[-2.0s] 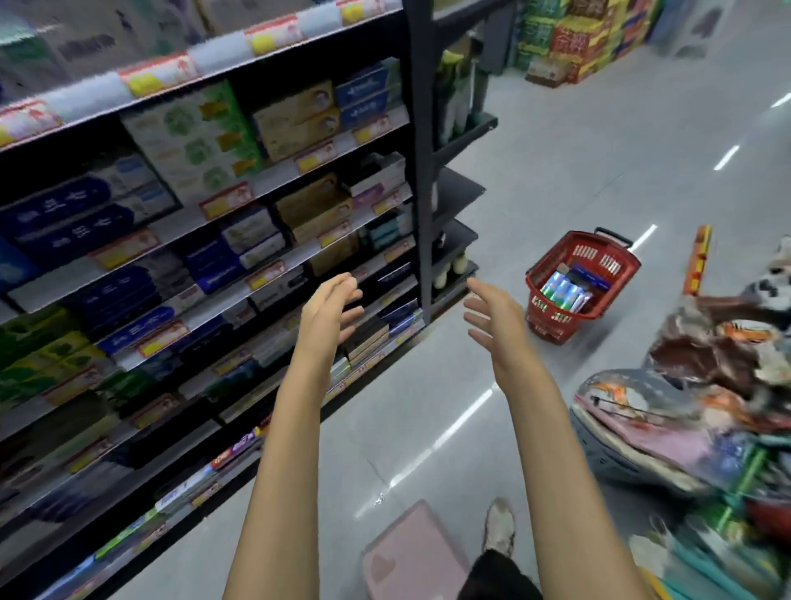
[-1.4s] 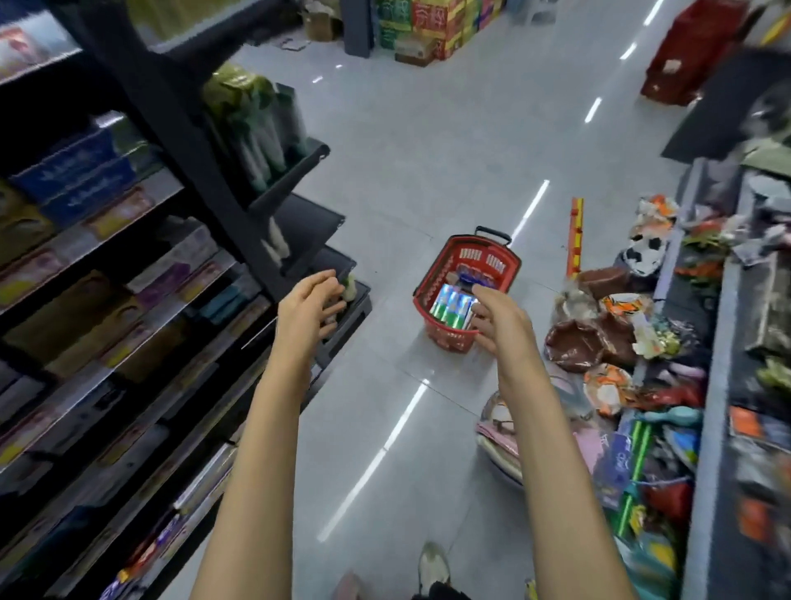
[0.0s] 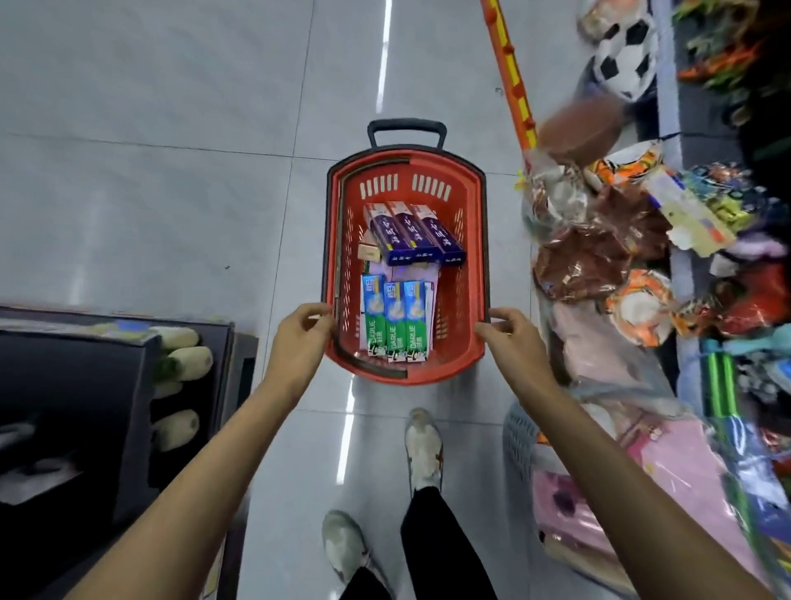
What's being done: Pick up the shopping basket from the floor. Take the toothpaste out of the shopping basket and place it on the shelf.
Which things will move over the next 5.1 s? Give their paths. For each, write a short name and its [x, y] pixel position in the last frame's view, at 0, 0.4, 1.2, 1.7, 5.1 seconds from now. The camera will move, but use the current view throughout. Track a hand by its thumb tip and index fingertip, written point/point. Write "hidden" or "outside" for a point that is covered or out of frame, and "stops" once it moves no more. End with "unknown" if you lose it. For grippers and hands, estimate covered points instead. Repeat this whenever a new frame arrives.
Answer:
red shopping basket: [405, 264] [406, 268] [403, 321] [371, 423] outside
green and blue Darlie toothpaste box: [373, 314] [373, 314] [371, 355] [330, 461] outside
green and blue Darlie toothpaste box: [394, 319] [394, 319] [392, 362] [355, 470] outside
green and blue Darlie toothpaste box: [415, 319] [415, 319] [414, 362] [381, 472] outside
left hand: [335, 311]/[337, 308] [340, 274]/[323, 269] [314, 296]/[339, 314] [251, 403]/[289, 422] outside
right hand: [476, 322]/[484, 310] [465, 280]/[504, 263] [478, 317]/[481, 318] [464, 450]/[480, 450] outside

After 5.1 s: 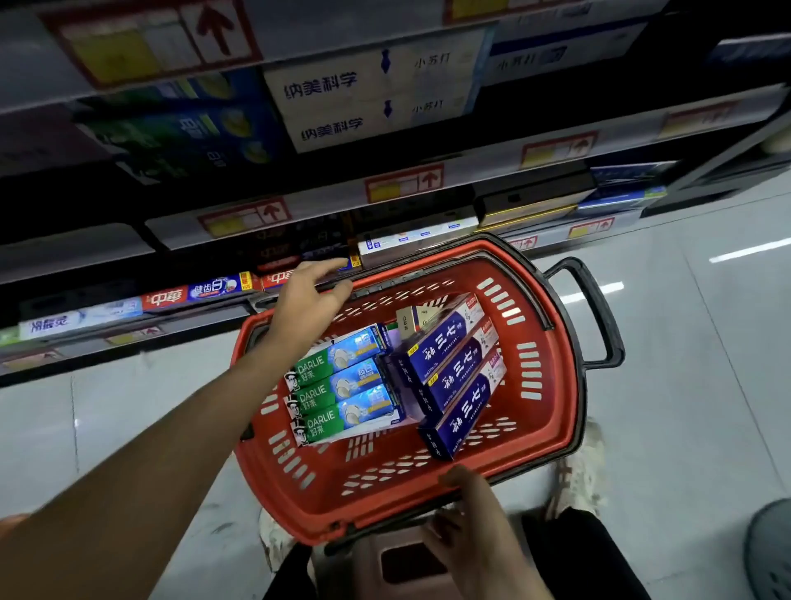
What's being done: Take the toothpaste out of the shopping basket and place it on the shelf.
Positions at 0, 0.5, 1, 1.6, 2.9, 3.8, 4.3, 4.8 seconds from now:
green and blue Darlie toothpaste box: [336, 356] [322, 349] stops
green and blue Darlie toothpaste box: [336, 388] [321, 373] stops
green and blue Darlie toothpaste box: [344, 414] [327, 401] stops
left hand: [350, 282]/[347, 261] [306, 357]/[306, 326] [265, 330]/[275, 303] [272, 411]/[282, 388] [277, 360]/[281, 353] [180, 324]/[197, 288] [229, 304]/[251, 279] [218, 323]/[246, 288]
right hand: [439, 474]/[435, 481] [440, 339]/[430, 318] [454, 322]/[443, 285] [455, 364]/[444, 334] [466, 360]/[465, 336] [361, 338]/[344, 312] [372, 302]/[357, 278] [341, 315]/[338, 296]

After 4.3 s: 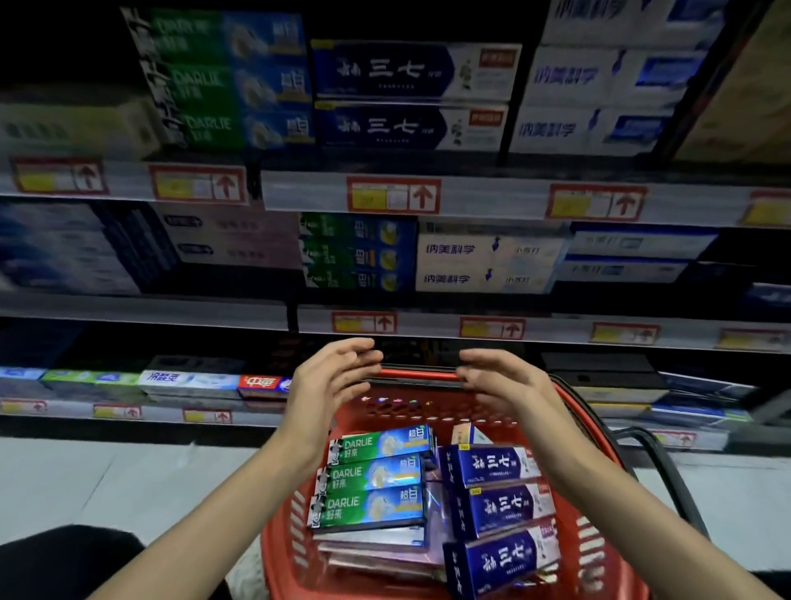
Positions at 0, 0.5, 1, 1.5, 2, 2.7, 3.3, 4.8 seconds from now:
green and blue Darlie toothpaste box: [381, 443] [381, 443] [381, 443] [362, 450] [382, 389] [415, 336] [345, 306] [230, 133]
left hand: [349, 356]/[370, 346] [349, 353]/[372, 342] [308, 330]/[340, 321] [264, 317]/[299, 306] [268, 315]/[293, 304] [335, 345]/[345, 323] [250, 299]/[252, 274] [135, 139]/[114, 116]
right hand: [468, 375]/[458, 354] [424, 407]/[423, 392] [412, 451]/[407, 429] [420, 445]/[405, 432] [467, 404]/[430, 360] [485, 382]/[478, 325] [406, 356]/[427, 291] [271, 143]/[311, 122]

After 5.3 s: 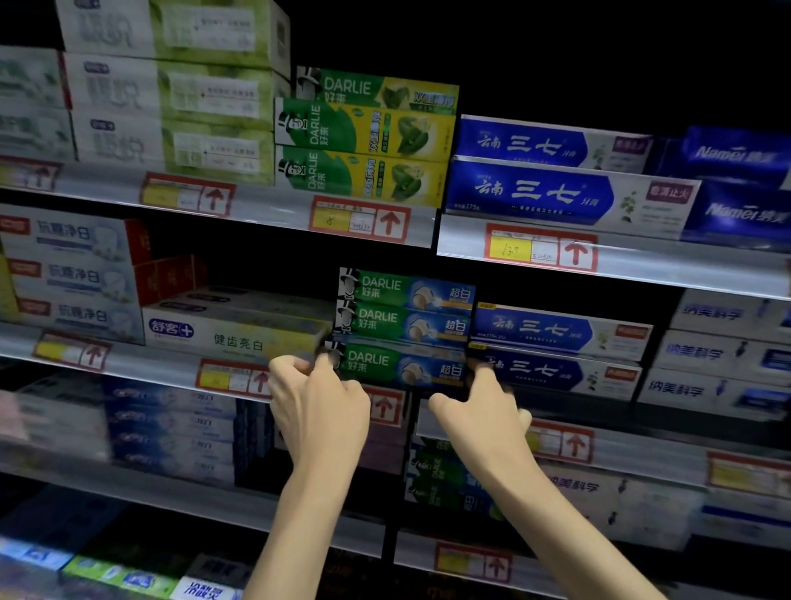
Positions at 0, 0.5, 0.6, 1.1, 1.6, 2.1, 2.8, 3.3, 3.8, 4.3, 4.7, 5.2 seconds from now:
green and blue Darlie toothpaste box: outside outside outside outside outside outside outside outside outside outside outside [452, 444]
left hand: [337, 382]/[323, 359] [350, 369]/[319, 350] [355, 367]/[328, 349] [451, 439]/[458, 397] outside/[532, 599] outside outside outside outside/[545, 551] outside/[544, 593] [482, 584]/[481, 570] [348, 434]/[357, 426]
right hand: [440, 396]/[471, 368] [440, 401]/[478, 367] [444, 400]/[483, 360] [601, 445]/[588, 389] outside outside outside outside outside outside outside [522, 484]/[545, 444]

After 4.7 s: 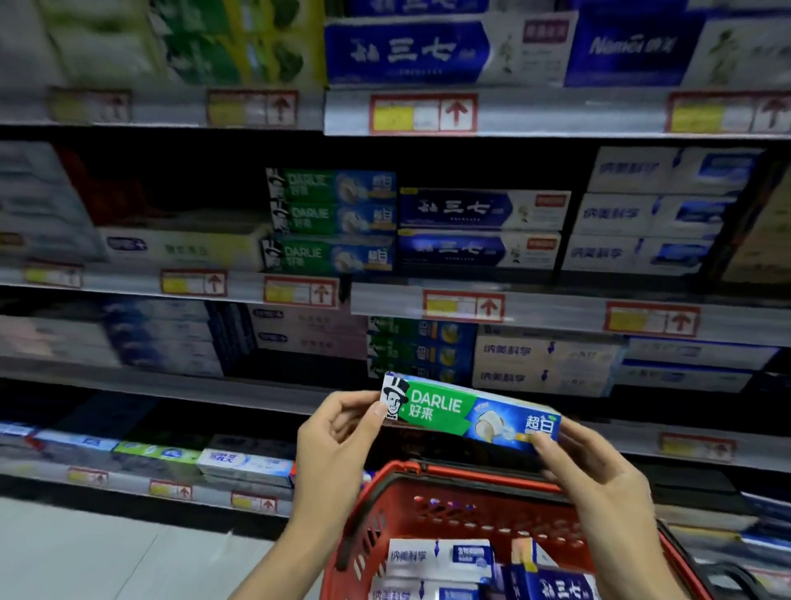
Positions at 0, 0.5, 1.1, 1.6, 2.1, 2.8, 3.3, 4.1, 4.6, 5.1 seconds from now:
green and blue Darlie toothpaste box: [470, 414] [347, 305] [311, 210] [319, 224] [323, 225] stops
left hand: [383, 408]/[384, 399] [265, 306]/[271, 298] [244, 231]/[236, 192] [247, 253]/[246, 225] [255, 259]/[249, 227] [263, 207]/[273, 185] [314, 242]/[347, 212] [470, 468]/[488, 462] outside outside
right hand: [535, 442]/[545, 418] [410, 331]/[437, 301] [370, 248]/[400, 204] [372, 264]/[394, 215] [374, 269]/[395, 212] [374, 235]/[416, 190] [476, 255]/[508, 213] [573, 497]/[569, 475] [594, 514]/[583, 492] [612, 531]/[602, 511]

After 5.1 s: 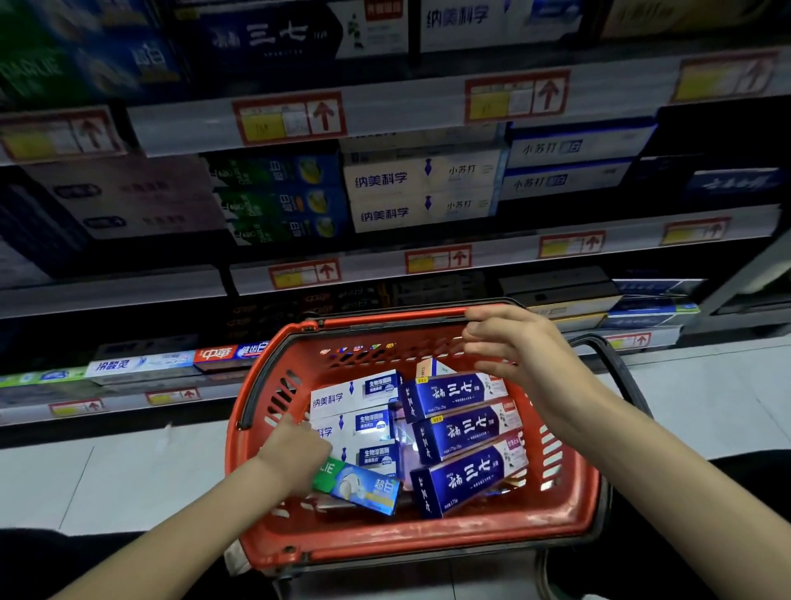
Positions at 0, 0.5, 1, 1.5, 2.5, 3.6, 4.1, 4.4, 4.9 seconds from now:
green and blue Darlie toothpaste box: [346, 482] [347, 354] [316, 306] [304, 280] outside outside outside outside outside
left hand: [307, 468]/[312, 453] [325, 388]/[324, 339] [318, 337]/[297, 259] [258, 292]/[261, 276] [27, 183]/[23, 185] outside outside outside outside
right hand: [471, 330]/[465, 316] [439, 311]/[440, 308] [437, 278]/[428, 275] [433, 265]/[430, 258] [264, 196]/[261, 159] outside outside outside [146, 3]/outside

